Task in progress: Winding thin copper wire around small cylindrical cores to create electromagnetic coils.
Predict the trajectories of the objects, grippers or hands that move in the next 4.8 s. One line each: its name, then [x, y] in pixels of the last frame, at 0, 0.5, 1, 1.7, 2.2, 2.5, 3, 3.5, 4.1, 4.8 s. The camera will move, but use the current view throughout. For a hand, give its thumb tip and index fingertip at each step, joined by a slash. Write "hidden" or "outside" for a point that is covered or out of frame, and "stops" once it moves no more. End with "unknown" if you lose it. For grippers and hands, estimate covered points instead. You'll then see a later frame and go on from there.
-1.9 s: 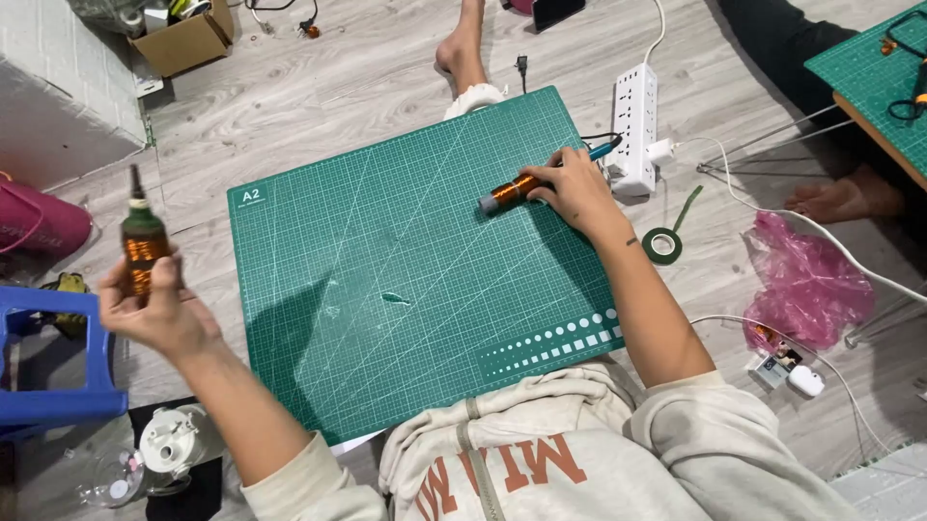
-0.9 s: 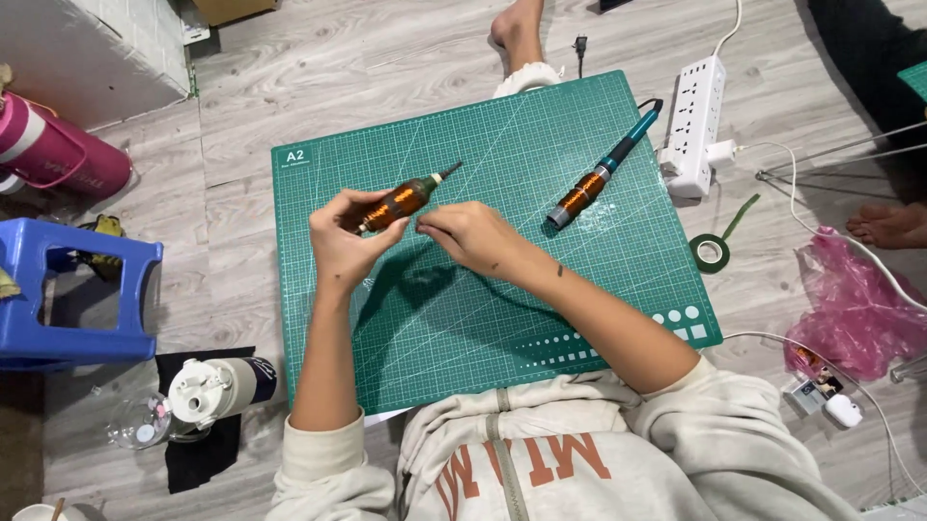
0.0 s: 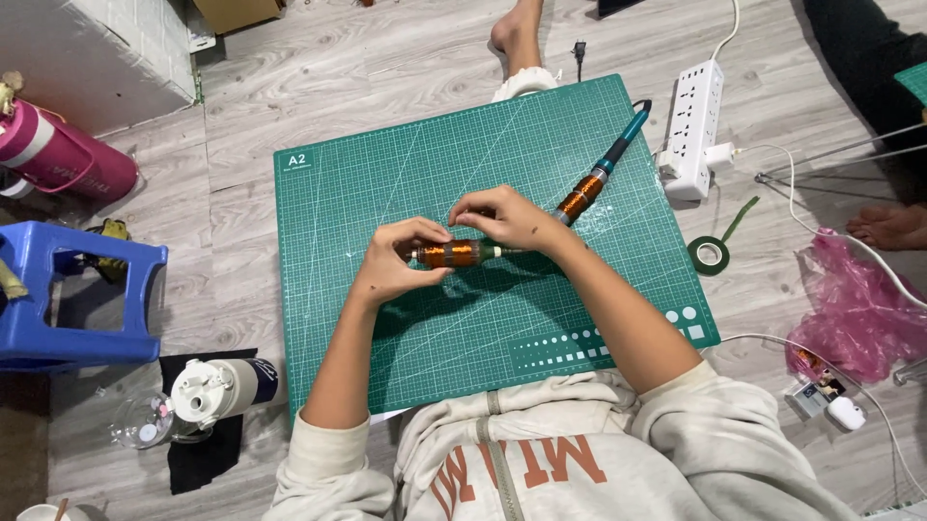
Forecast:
dark green core with copper coil and metal tip: [456, 253] [425, 219] [431, 248] [412, 216] [439, 238] [458, 249] [428, 216] [437, 243] [455, 250] [421, 209]
left hand: [448, 272]/[446, 241] [428, 236]/[414, 210] [442, 266]/[436, 236] [415, 235]/[397, 209] [437, 256]/[432, 226] [454, 267]/[450, 239] [433, 237]/[414, 212] [441, 257]/[436, 230] [451, 270]/[448, 238] [434, 222]/[416, 199]
right hand: [460, 218]/[447, 221] [449, 244]/[450, 251] [451, 239]/[448, 235] [446, 251]/[422, 251] [461, 217]/[451, 217] [465, 203]/[456, 206] [451, 241]/[441, 245] [453, 230]/[449, 223] [459, 219]/[445, 220] [446, 235]/[439, 227]

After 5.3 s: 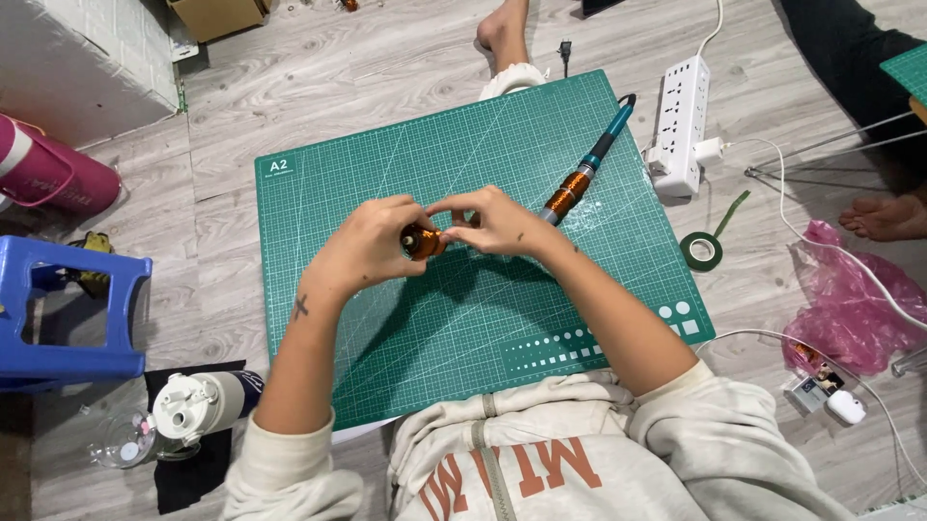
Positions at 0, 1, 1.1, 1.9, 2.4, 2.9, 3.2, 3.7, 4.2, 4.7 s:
dark green core with copper coil and metal tip: [422, 240] [442, 172] [439, 171] [475, 245] [453, 193] [447, 200] [441, 195] [432, 187] [304, 173] [172, 192]
teal-handled tool with copper wire spool: [587, 168] [587, 168] [587, 168] [587, 168] [587, 168] [587, 168] [577, 179] [566, 182] [575, 165] [601, 151]
left hand: [419, 261]/[423, 230] [462, 198]/[427, 156] [448, 196]/[425, 161] [456, 263]/[456, 239] [453, 210]/[451, 200] [460, 212]/[454, 208] [451, 206]/[451, 202] [443, 196]/[441, 193] [311, 175]/[318, 188] [175, 200]/[192, 194]
right hand: [440, 231]/[422, 211] [454, 179]/[442, 160] [450, 181]/[440, 162] [472, 202]/[467, 203] [477, 215]/[471, 213] [556, 171]/[531, 165] [601, 170]/[578, 159] [562, 198]/[552, 175] [570, 175]/[562, 153] [600, 165]/[593, 140]

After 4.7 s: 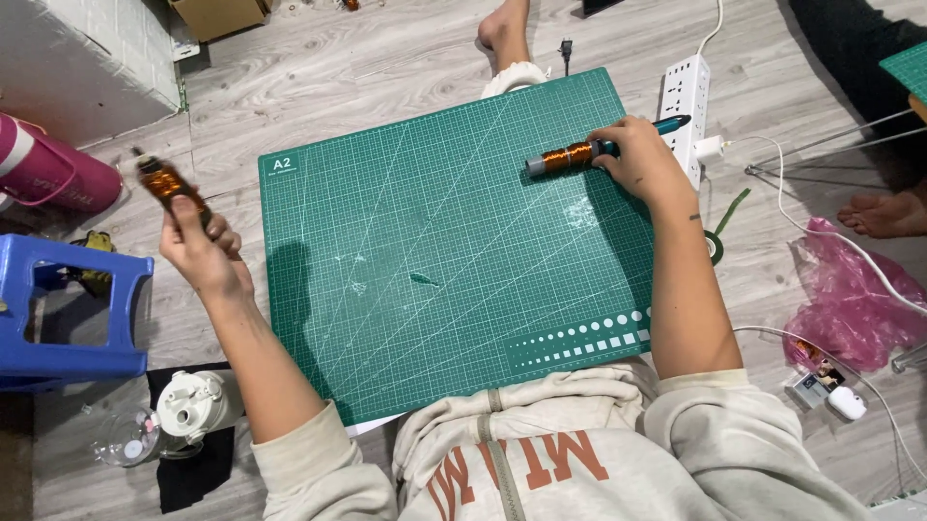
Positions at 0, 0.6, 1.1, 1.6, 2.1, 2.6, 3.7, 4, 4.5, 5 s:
dark green core with copper coil and metal tip: [174, 191] [317, 182] [394, 211] [432, 235] [421, 227] [425, 217] [418, 192] [436, 231] [433, 217] [418, 194]
left hand: [177, 199]/[194, 194] [331, 192]/[335, 186] [399, 228]/[406, 220] [422, 251]/[425, 260] [401, 239]/[419, 243] [418, 226]/[423, 238] [409, 204]/[415, 219] [419, 239]/[430, 246] [432, 219]/[435, 224] [424, 201]/[425, 217]
right hand: [599, 164]/[593, 139] [453, 181]/[425, 153] [418, 214]/[418, 214] [436, 225]/[437, 222] [445, 216]/[435, 212] [438, 226]/[436, 225] [447, 223]/[444, 223] [455, 218]/[442, 210] [444, 221]/[442, 216] [447, 212]/[441, 210]

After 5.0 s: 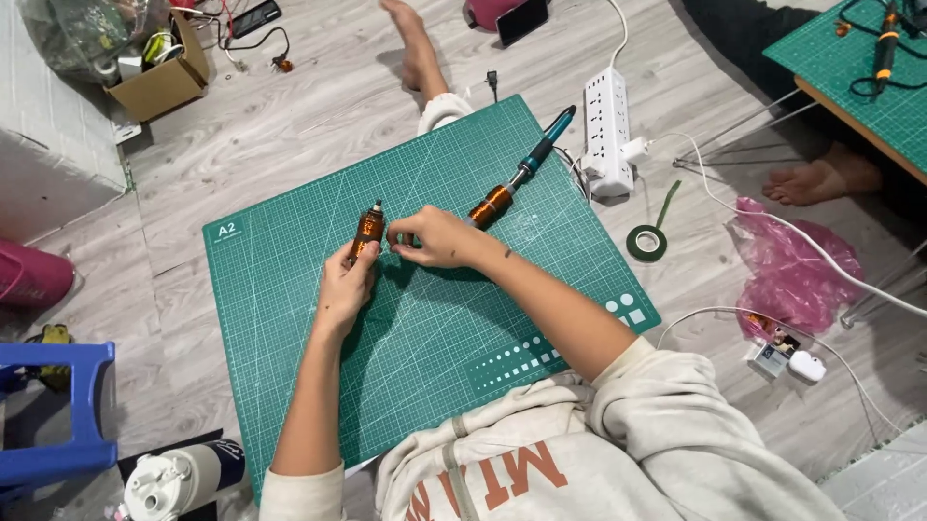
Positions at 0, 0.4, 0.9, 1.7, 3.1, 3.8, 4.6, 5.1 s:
dark green core with copper coil and metal tip: [368, 234] [403, 250] [420, 264] [371, 231] [43, 306] [295, 250] [365, 277] [377, 278]
teal-handled tool with copper wire spool: [520, 175] [520, 175] [520, 175] [501, 195] [526, 178] [509, 185] stops
left hand: [374, 240]/[378, 255] [406, 265]/[402, 273] [410, 276]/[411, 285] [391, 239]/[387, 257] [71, 303]/[84, 306] [314, 260]/[315, 273] [378, 291]/[374, 292] [380, 290]/[369, 308]
right hand: [400, 247]/[395, 246] [420, 242]/[405, 230] [403, 238]/[403, 238] [504, 199]/[482, 183] [535, 186]/[522, 169] [337, 268]/[329, 252] [366, 268]/[368, 267] [398, 261]/[387, 257]

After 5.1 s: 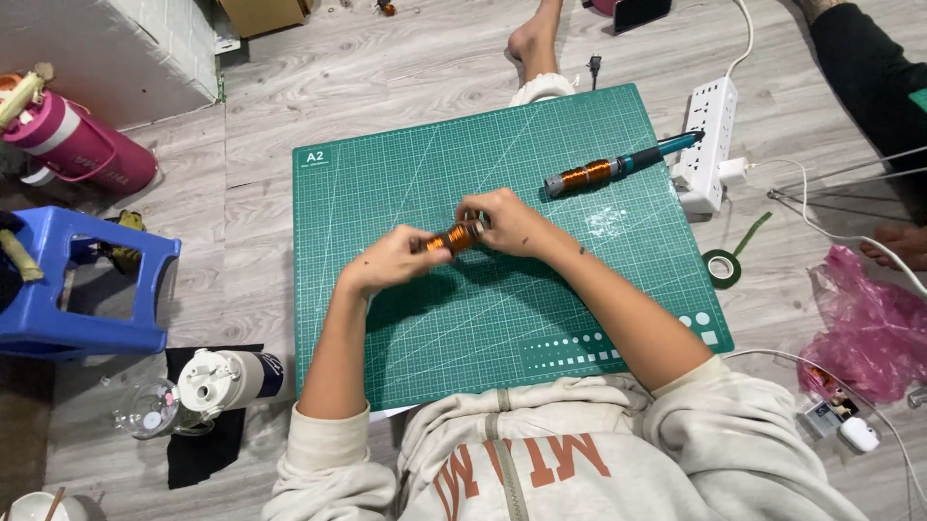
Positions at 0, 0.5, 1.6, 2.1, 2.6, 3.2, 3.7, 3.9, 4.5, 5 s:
dark green core with copper coil and metal tip: [452, 239] [446, 214] [441, 201] [476, 257] [453, 197] [484, 238] [454, 197] [452, 198] [438, 194] [402, 183]
teal-handled tool with copper wire spool: [620, 165] [620, 165] [620, 165] [620, 165] [620, 165] [620, 165] [620, 165] [620, 165] [588, 184] [584, 184]
left hand: [453, 251]/[436, 267] [464, 235]/[447, 244] [451, 227]/[444, 231] [473, 276]/[451, 278] [458, 212]/[453, 226] [480, 250]/[458, 263] [464, 203]/[463, 204] [466, 210]/[465, 212] [450, 200]/[451, 210] [412, 189]/[416, 201]
right hand: [471, 226]/[461, 220] [465, 225]/[465, 224] [469, 228]/[467, 227] [473, 218]/[471, 217] [480, 219]/[480, 219] [480, 210]/[478, 211] [483, 220]/[477, 217] [506, 206]/[500, 197] [593, 202]/[577, 168] [575, 199]/[568, 180]

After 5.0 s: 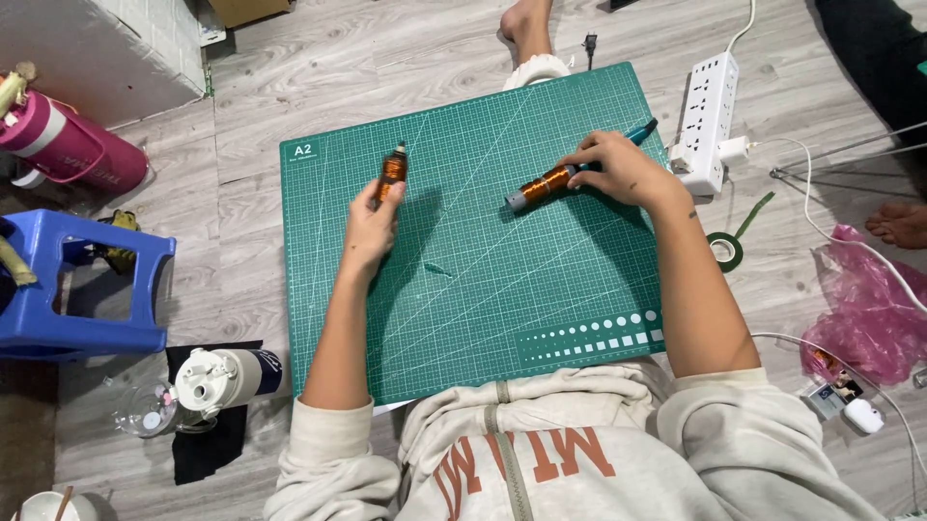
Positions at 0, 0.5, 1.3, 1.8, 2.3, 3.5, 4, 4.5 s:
dark green core with copper coil and metal tip: [391, 174] [210, 182] [315, 171] [395, 191] [458, 253] [458, 224] [473, 239] [431, 192]
teal-handled tool with copper wire spool: [578, 169] [619, 139] stops
left hand: [402, 180]/[406, 192] [205, 182]/[229, 187] [327, 178]/[335, 178] [406, 206]/[407, 209] [461, 272]/[450, 276] [461, 241]/[453, 246] [474, 266]/[460, 263] [435, 208]/[434, 218]
right hand: [569, 185]/[562, 165] [604, 151]/[601, 130] [452, 190]/[429, 146] [430, 197]/[428, 198] [451, 216]/[449, 217] [478, 213]/[463, 205] [464, 192]/[464, 193] [460, 201]/[457, 203]

